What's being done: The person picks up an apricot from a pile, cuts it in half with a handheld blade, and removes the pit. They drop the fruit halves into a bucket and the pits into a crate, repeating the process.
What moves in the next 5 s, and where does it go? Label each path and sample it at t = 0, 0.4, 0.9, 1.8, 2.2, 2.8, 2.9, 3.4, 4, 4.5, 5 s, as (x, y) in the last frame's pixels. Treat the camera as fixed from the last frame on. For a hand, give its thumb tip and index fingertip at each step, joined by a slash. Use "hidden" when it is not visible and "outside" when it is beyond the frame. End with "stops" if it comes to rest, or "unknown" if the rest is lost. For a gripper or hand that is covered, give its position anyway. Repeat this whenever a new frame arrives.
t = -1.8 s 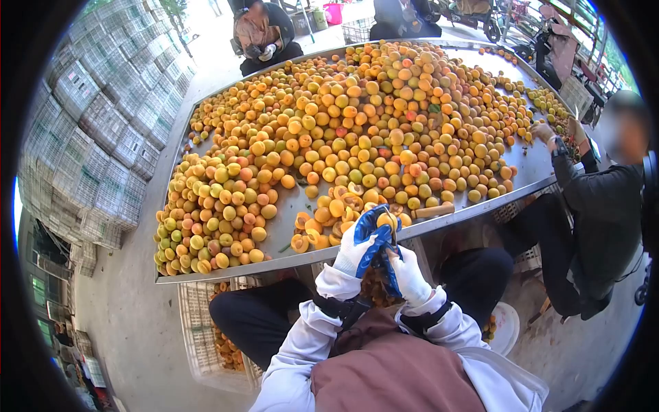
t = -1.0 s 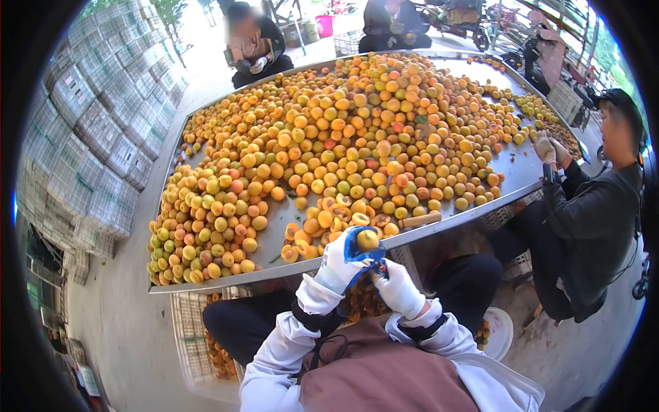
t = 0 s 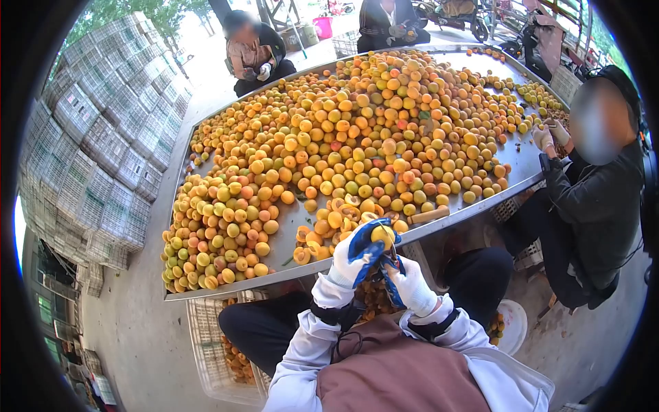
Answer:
small curved knife: (394, 254) (393, 256) (388, 250) (392, 250) (384, 258) (391, 243) (389, 243) (392, 245) (386, 234) (396, 208) (404, 207)
yellow apricot: (382, 237) (375, 238) (377, 233) (382, 240) (383, 245) (387, 232) (381, 237) (384, 234) (390, 228) (353, 215) (322, 226)
left hand: (383, 244)/(383, 219) (378, 249)/(365, 200) (385, 240)/(375, 216) (383, 239)/(388, 236) (382, 238)/(388, 242) (377, 239)/(386, 219) (376, 239)/(385, 221) (378, 229)/(386, 226) (376, 223)/(386, 220) (363, 213)/(362, 209) (328, 229)/(325, 219)
right hand: (382, 268)/(375, 265) (384, 269)/(379, 271) (376, 264)/(368, 268) (380, 262)/(378, 261) (376, 261)/(371, 263) (379, 253)/(375, 264) (379, 255)/(375, 266) (380, 255)/(377, 254) (383, 236)/(375, 249) (387, 218)/(384, 229) (388, 209)/(391, 220)

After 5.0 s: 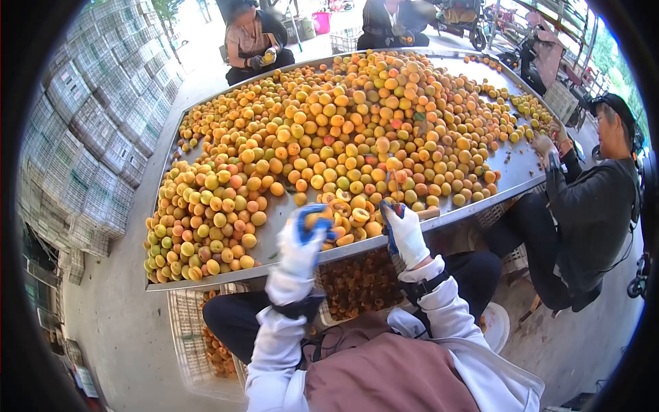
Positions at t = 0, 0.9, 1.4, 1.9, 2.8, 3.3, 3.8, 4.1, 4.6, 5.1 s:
small curved knife: (397, 205) (439, 203) (422, 213) (394, 236) (411, 234) (405, 237) (398, 238) (405, 238) (419, 241) (417, 238)
yellow-orange apricot: hidden hidden (393, 179) (387, 209) (417, 213) (418, 216) (407, 213) (423, 214) (429, 216) (419, 217)
left hand: (323, 223)/(320, 212) (390, 173)/(393, 154) (401, 192)/(396, 165) (387, 216)/(382, 187) (420, 210)/(420, 210) (418, 211)/(418, 209) (410, 211)/(390, 179) (428, 222)/(403, 176) (424, 219)/(426, 207) (423, 228)/(409, 192)
right hand: (382, 206)/(384, 218) (432, 211)/(428, 212) (418, 220)/(416, 224) (389, 247)/(387, 246) (404, 237)/(394, 236) (401, 240)/(391, 241) (395, 243)/(391, 247) (400, 246)/(396, 247) (407, 243)/(402, 238) (402, 248)/(400, 243)

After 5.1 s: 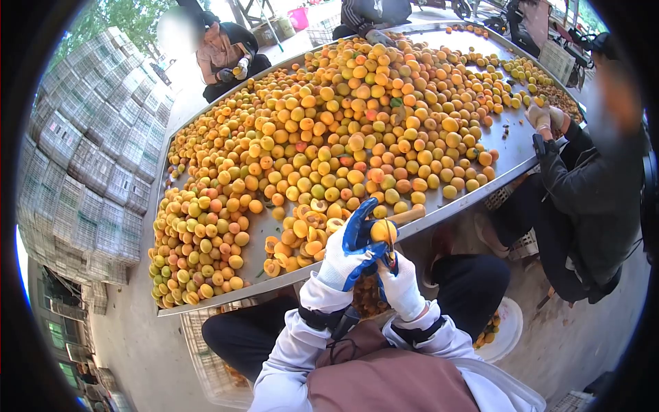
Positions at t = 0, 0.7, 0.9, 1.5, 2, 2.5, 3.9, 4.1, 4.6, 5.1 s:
small curved knife: (391, 250) (383, 258) (381, 261) (358, 193) (449, 190) (465, 191) (443, 214) (422, 228) (380, 244) (393, 240)
yellow-orange apricot: (383, 233) (369, 237) (369, 241) (311, 208) hidden hidden hidden hidden hidden hidden
orange apricot: hidden hidden hidden hidden hidden hidden hidden (372, 163) (360, 216) (385, 222)
left hand: (385, 247)/(371, 203) (380, 246)/(378, 227) (377, 252)/(370, 228) (298, 203)/(318, 192) (359, 209)/(355, 185) (398, 183)/(398, 174) (362, 151)/(359, 131) (380, 176)/(376, 148) (366, 232)/(354, 182) (389, 238)/(372, 188)
right hand: (375, 264)/(372, 258) (367, 266)/(362, 258) (365, 267)/(361, 262) (349, 207)/(349, 222) (430, 192)/(413, 210) (450, 197)/(430, 206) (432, 230)/(428, 221) (417, 239)/(415, 232) (378, 261)/(377, 251) (383, 259)/(383, 254)

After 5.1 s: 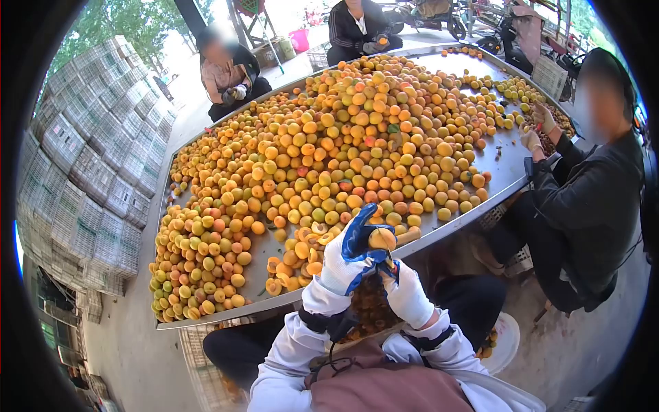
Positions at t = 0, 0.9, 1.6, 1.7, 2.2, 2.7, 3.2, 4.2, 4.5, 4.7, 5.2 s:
small curved knife: (389, 256) (385, 251) (377, 258) (405, 242) (381, 239) (384, 245) (334, 279) (406, 241) (427, 235) (428, 237) (374, 261)
orange apricot: (382, 240) (386, 234) (358, 230) (350, 234) (363, 266) (331, 265) (323, 287) hidden hidden hidden hidden
left hand: (385, 254)/(370, 209) (375, 230)/(389, 229) (356, 228)/(364, 223) (362, 237)/(358, 224) (360, 255)/(363, 249) (298, 254)/(316, 251) (295, 266)/(326, 264) (310, 224)/(298, 208) (365, 199)/(351, 192) (361, 196)/(352, 189) (319, 247)/(323, 220)
right hand: (381, 274)/(380, 269) (376, 264)/(377, 257) (375, 261)/(375, 257) (389, 250)/(384, 253) (369, 253)/(358, 255) (362, 264)/(355, 260) (325, 288)/(326, 267) (392, 258)/(389, 249) (412, 253)/(411, 241) (415, 252)/(412, 239) (374, 279)/(368, 267)

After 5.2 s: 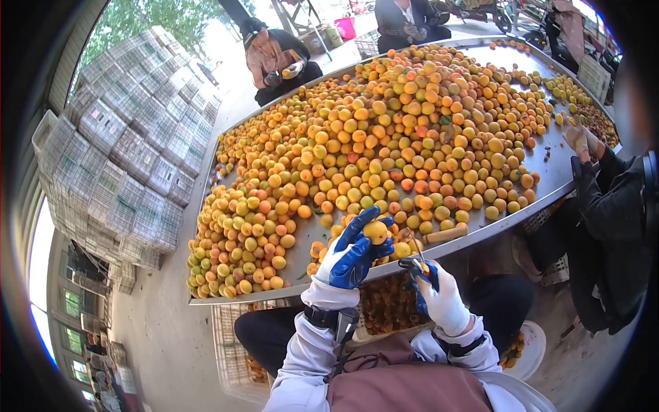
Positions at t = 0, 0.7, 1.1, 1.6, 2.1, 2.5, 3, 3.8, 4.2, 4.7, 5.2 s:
small curved knife: (421, 259) (399, 267) (401, 270) (406, 274) (409, 280) (407, 282) (394, 258) (416, 242) (439, 231) (409, 255) (502, 236)
yellow apricot: (375, 233) (368, 252) (377, 255) (387, 260) (393, 270) (392, 268) (390, 248) (395, 252) (360, 240) (248, 299) hidden
left hand: (368, 240)/(373, 212) (367, 259)/(366, 221) (377, 266)/(370, 217) (390, 277)/(380, 217) (394, 285)/(394, 253) (401, 279)/(399, 252) (392, 250)/(399, 237) (388, 257)/(392, 249) (366, 240)/(357, 223) (240, 293)/(247, 286) (276, 282)/(261, 261)
right hand: (419, 277)/(415, 264) (397, 287)/(392, 285) (398, 291)/(393, 288) (397, 290)/(393, 286) (398, 291)/(397, 289) (396, 288)/(395, 281) (393, 264)/(380, 278) (399, 256)/(399, 249) (418, 242)/(413, 246) (397, 264)/(401, 253) (482, 245)/(471, 239)

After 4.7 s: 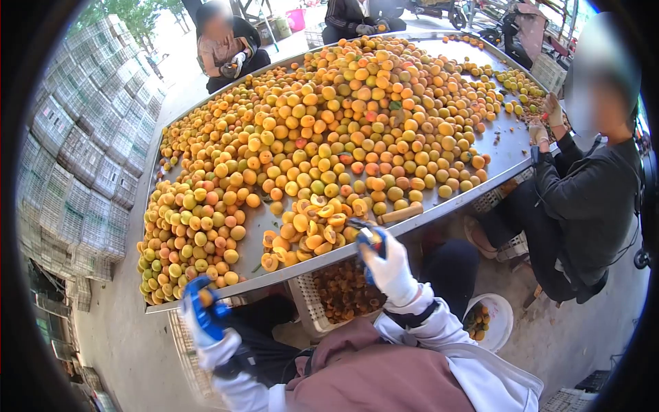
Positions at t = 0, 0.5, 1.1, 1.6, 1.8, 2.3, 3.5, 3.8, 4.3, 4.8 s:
small curved knife: (371, 233) (464, 208) (455, 211) (372, 252) (364, 258) (362, 250) (355, 245) (374, 244) (365, 238) (386, 226)
reddish-orange apricot: hidden hidden hidden (345, 233) (337, 242) (345, 237) (357, 237) (338, 236) (353, 245) (362, 241)
left hand: (198, 292)/(203, 282) (234, 275)/(216, 253) (382, 185)/(382, 168) (346, 242)/(351, 219) (338, 254)/(343, 229) (347, 241)/(351, 228) (349, 237)/(360, 235) (332, 232)/(348, 226) (351, 254)/(349, 241) (355, 252)/(357, 241)
right hand: (360, 243)/(362, 232) (445, 217)/(433, 212) (438, 221)/(431, 221) (369, 267)/(368, 257) (360, 275)/(360, 266) (355, 268)/(354, 261) (351, 255)/(343, 263) (358, 257)/(354, 257) (353, 257)/(356, 239) (366, 241)/(359, 237)

